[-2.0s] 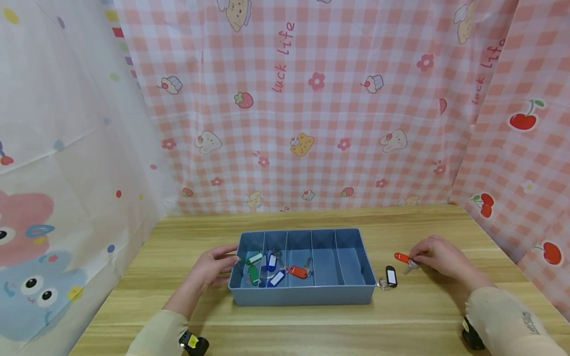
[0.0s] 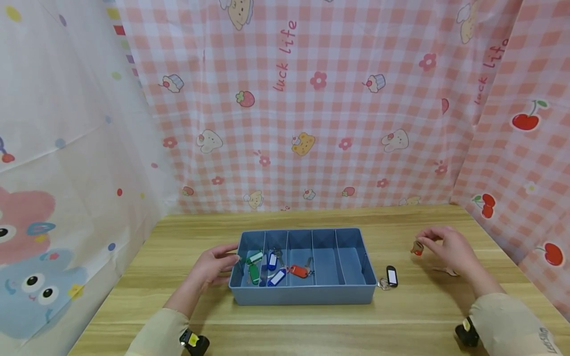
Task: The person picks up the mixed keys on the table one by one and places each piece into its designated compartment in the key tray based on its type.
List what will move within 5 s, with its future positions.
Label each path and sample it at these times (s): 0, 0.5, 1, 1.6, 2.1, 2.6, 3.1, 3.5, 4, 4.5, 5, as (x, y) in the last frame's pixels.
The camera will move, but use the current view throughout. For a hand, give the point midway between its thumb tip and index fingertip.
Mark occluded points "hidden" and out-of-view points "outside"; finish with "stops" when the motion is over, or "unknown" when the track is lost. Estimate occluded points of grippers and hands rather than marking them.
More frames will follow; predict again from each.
key with red tag: (417, 249) (408, 243) (392, 236) (368, 232) (351, 230) (336, 229) (323, 230) (313, 231) (308, 235) (306, 240) (303, 255)
right hand: (409, 236) (402, 230) (386, 225) (363, 220) (345, 219) (330, 219) (317, 219) (307, 221) (299, 224) stops

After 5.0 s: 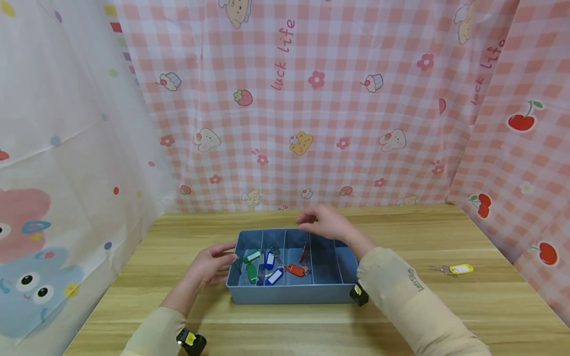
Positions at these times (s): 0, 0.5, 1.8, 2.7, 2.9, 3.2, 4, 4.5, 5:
right hand: (295, 224) (298, 224) (326, 229) (358, 238) (363, 243) (369, 252) (377, 269) (378, 274) (379, 277)

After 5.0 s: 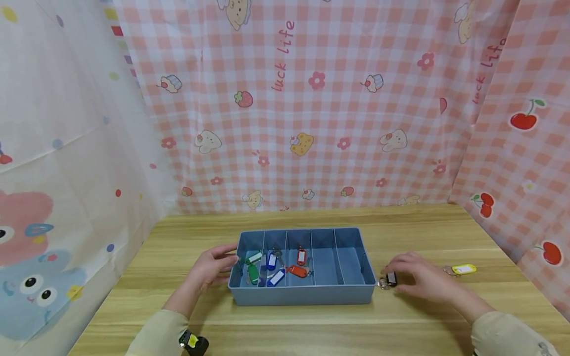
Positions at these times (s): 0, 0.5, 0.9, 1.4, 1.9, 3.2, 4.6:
key with black tag: (389, 280) (388, 280) (387, 281) (386, 280) (386, 281) (388, 279) (387, 256)
right hand: (381, 277) (380, 281) (380, 281) (382, 282) (383, 280) (386, 267) (383, 244)

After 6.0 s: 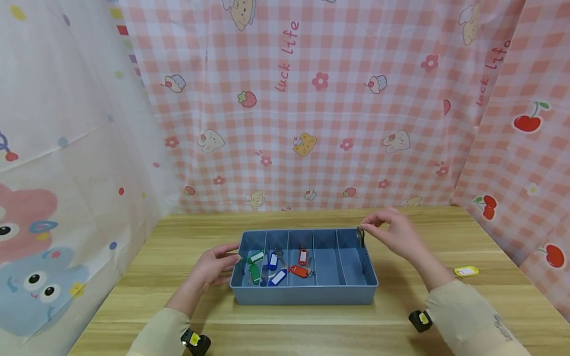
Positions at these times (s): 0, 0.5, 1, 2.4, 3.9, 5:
key with black tag: (362, 236) (348, 236) (339, 238) (334, 252) (328, 266) (328, 266)
right hand: (357, 224) (343, 224) (335, 226) (329, 241) (338, 241) (377, 257)

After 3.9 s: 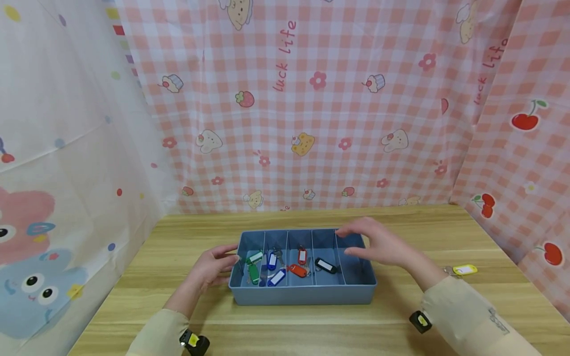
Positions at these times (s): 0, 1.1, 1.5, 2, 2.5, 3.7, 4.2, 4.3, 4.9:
right hand: (337, 241) (376, 257) (395, 256) (412, 253) (424, 252) (444, 267) stops

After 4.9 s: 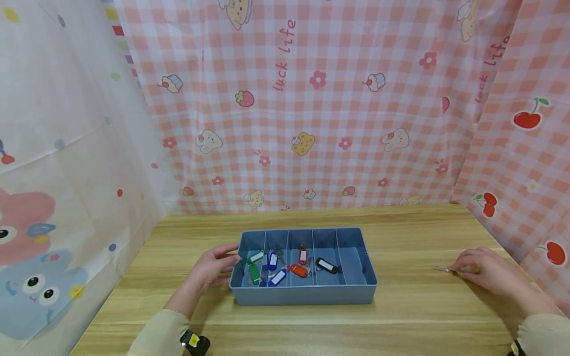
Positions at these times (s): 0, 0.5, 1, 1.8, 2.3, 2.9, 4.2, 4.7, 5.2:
key with yellow tag: (459, 270) (452, 270) (449, 267) (441, 263) (442, 264) (427, 264) (394, 245) (384, 239) (371, 241)
right hand: (446, 269) (445, 269) (445, 265) (436, 259) (429, 255) (419, 250) (390, 233) (381, 228) (368, 229)

